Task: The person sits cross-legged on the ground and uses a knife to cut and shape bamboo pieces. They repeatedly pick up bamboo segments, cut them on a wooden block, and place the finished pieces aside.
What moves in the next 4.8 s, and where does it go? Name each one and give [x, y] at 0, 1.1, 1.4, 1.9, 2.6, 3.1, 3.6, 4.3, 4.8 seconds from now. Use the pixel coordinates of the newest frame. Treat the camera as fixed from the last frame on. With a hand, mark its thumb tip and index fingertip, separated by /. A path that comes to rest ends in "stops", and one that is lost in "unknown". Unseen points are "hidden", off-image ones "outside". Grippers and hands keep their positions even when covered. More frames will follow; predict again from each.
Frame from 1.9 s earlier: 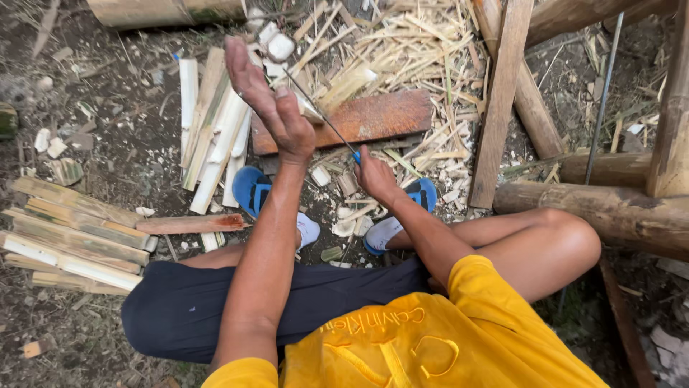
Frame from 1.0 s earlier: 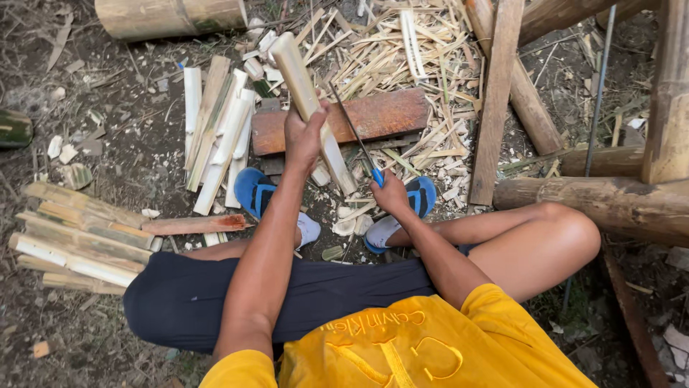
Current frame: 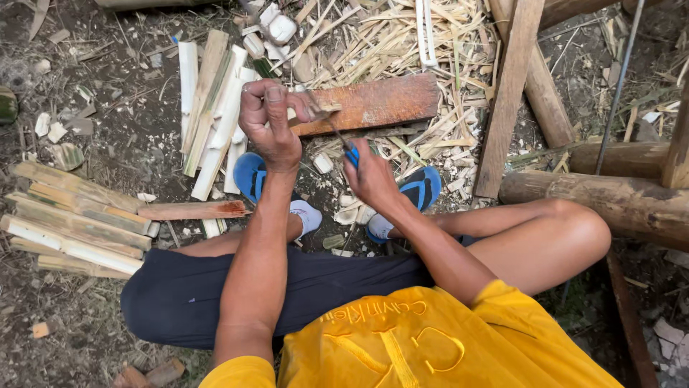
machete with blue handle: [331, 122] [343, 110] [319, 114] [334, 104] [333, 121] [306, 81] [305, 87] [338, 105] [257, 134]
green-streaked bamboo slat: [301, 110] [303, 118] [302, 108] [291, 112] [282, 114] [279, 90] [278, 89] [256, 80] [154, 149]
left hand: [277, 93]/[283, 95] [277, 90]/[283, 87] [280, 91]/[287, 83] [267, 85]/[278, 82] [276, 84]/[261, 77] [295, 68]/[274, 73] [283, 64]/[262, 72] [288, 75]/[259, 70] [188, 130]/[138, 132]
right hand: [353, 161]/[360, 154] [362, 153]/[372, 147] [338, 152]/[345, 144] [355, 153]/[362, 145] [350, 172]/[356, 167] [333, 160]/[340, 146] [337, 156]/[345, 145] [357, 157]/[366, 152] [304, 181]/[315, 175]

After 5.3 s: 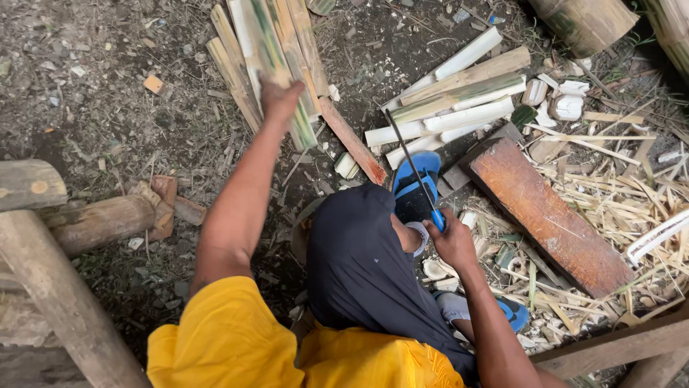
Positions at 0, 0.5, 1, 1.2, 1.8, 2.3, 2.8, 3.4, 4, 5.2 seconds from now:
machete with blue handle: [413, 168] [474, 172] [523, 218] [527, 224] [548, 243] [586, 207] [579, 198] [579, 181] [536, 204] [552, 219]
pale greenish bamboo slat: [458, 98] [483, 91] [511, 99] [610, 150] [682, 313] [668, 332] [688, 339] outside outside outside
left hand: [303, 84]/[262, 75] [428, 114]/[429, 99] [475, 98]/[485, 86] [542, 138]/[569, 102] [592, 230]/[605, 210] [549, 244]/[561, 231] [552, 250]/[560, 238] [544, 243]/[558, 230] [530, 232]/[542, 222] [568, 231]/[580, 205]
right hand: [425, 224]/[436, 218] [459, 228]/[465, 232] [489, 259]/[489, 266] [488, 265]/[487, 268] [502, 277]/[508, 280] [537, 286]/[556, 285] [535, 279]/[548, 275] [526, 274]/[550, 267] [507, 242]/[523, 245] [508, 268]/[516, 269]

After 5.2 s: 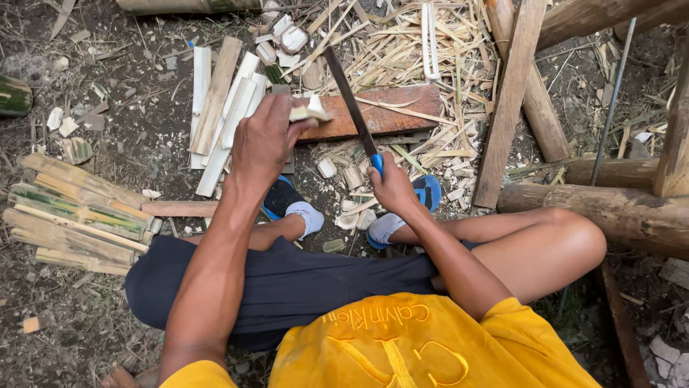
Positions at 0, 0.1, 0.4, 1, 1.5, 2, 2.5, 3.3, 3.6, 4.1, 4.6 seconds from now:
machete with blue handle: [354, 111] [348, 101] [309, 88] [315, 87] [304, 94] [326, 105] [383, 114] [304, 72] [347, 62] [314, 100] [323, 113]
pale greenish bamboo slat: [309, 111] [308, 107] [306, 106] [302, 103] [301, 108] [305, 105] [291, 93] [296, 81] [303, 83] [294, 100] [290, 95]
left hand: [311, 122]/[294, 100] [308, 115]/[288, 98] [311, 117]/[293, 110] [307, 114]/[289, 107] [298, 118]/[281, 109] [299, 117]/[284, 104] [268, 74]/[265, 77] [292, 65]/[233, 35] [290, 63]/[239, 34] [280, 82]/[261, 48] [266, 79]/[246, 45]
right hand: [370, 169]/[378, 163] [369, 167]/[377, 158] [346, 156]/[357, 145] [350, 160]/[358, 146] [342, 156]/[350, 144] [350, 154]/[360, 146] [385, 157]/[395, 151] [340, 134]/[350, 124] [357, 141]/[370, 124] [352, 167]/[358, 151] [350, 161]/[358, 155]

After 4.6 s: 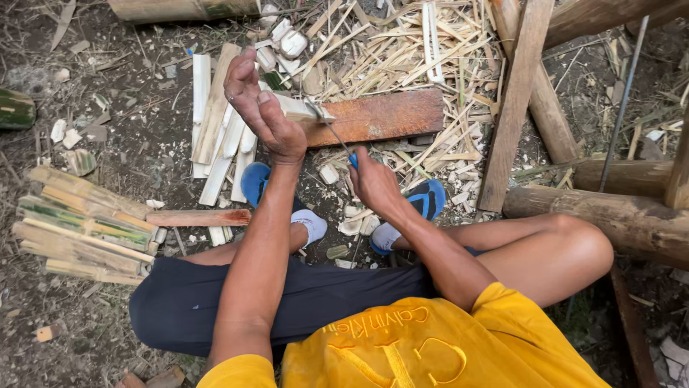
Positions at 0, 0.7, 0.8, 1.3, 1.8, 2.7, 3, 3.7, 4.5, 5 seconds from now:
machete with blue handle: [324, 120] [333, 112] [318, 96] [353, 117] [367, 119] [349, 128] [322, 120] [350, 111] [341, 91] [335, 114]
pale greenish bamboo slat: [291, 109] [310, 109] [306, 102] [333, 169] [322, 90] [307, 107] [300, 111] [305, 104] [319, 116] [312, 115]
left hand: [266, 95]/[246, 61] [280, 93]/[286, 89] [279, 94]/[286, 90] [326, 123]/[334, 126] [339, 87]/[326, 65] [294, 83]/[280, 88] [281, 90]/[268, 94] [272, 92]/[235, 64] [330, 101]/[312, 99] [319, 104]/[303, 102]
right hand: [353, 167]/[361, 161] [355, 156]/[363, 146] [357, 161]/[364, 152] [369, 166]/[378, 160] [378, 173]/[386, 164] [365, 167]/[371, 152] [354, 168]/[357, 155] [371, 164]/[379, 155] [370, 155]/[380, 148] [363, 157]/[370, 147]

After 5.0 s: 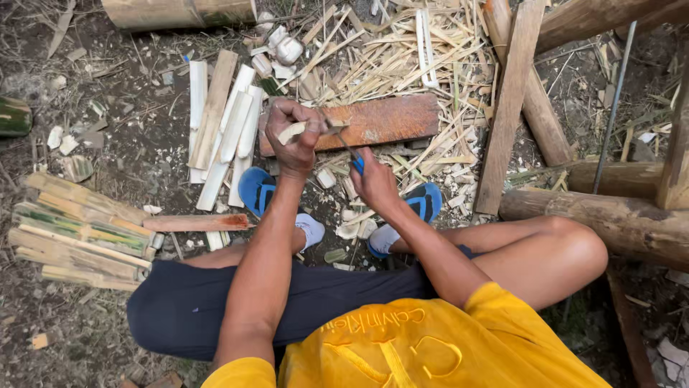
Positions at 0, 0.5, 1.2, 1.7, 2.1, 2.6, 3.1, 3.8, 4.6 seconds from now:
machete with blue handle: [332, 127] [325, 130] [338, 118] [338, 141] [346, 129] [358, 134] [356, 131] [261, 175] [234, 189]
pale greenish bamboo slat: [308, 129] [301, 124] [296, 119] [297, 123] [292, 119] [298, 137] [306, 131] [118, 198] [84, 289]
left hand: [314, 118]/[298, 116] [284, 105]/[279, 101] [280, 99]/[269, 99] [287, 108]/[275, 106] [292, 112]/[274, 106] [285, 125]/[302, 129] [298, 125]/[303, 123] [111, 194]/[90, 193] [147, 183]/[129, 174]
right hand: [359, 168]/[366, 158] [345, 176]/[349, 164] [360, 176]/[366, 165] [360, 182]/[366, 169] [373, 182]/[378, 169] [376, 183]/[382, 176] [377, 182]/[382, 175] [305, 212]/[312, 203] [282, 218]/[286, 209]

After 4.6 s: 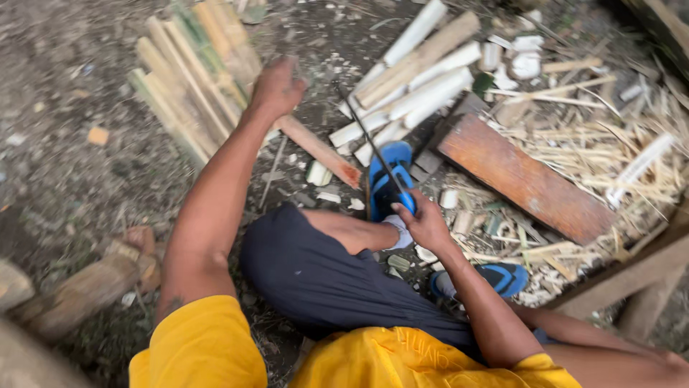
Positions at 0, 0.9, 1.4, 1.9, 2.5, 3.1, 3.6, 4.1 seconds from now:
machete with blue handle: [375, 149] [509, 201] [551, 193] [562, 167] [563, 163] [516, 150] [530, 165] [488, 181]
wide white bamboo slat: [393, 111] [561, 115] [613, 219] [600, 253] [607, 250] [599, 244] [602, 238] [579, 227]
left hand: [303, 82]/[293, 61] [535, 89]/[532, 57] [566, 179]/[574, 157] [543, 216]/[547, 204] [533, 217]/[537, 209] [522, 205]/[531, 196] [519, 207]/[525, 197] [501, 198]/[509, 187]
right hand: [396, 206]/[404, 200] [477, 243]/[476, 243] [510, 253]/[522, 247] [535, 257]/[541, 250] [536, 263]/[553, 257] [517, 240]/[531, 231] [504, 229]/[519, 229] [484, 222]/[496, 219]

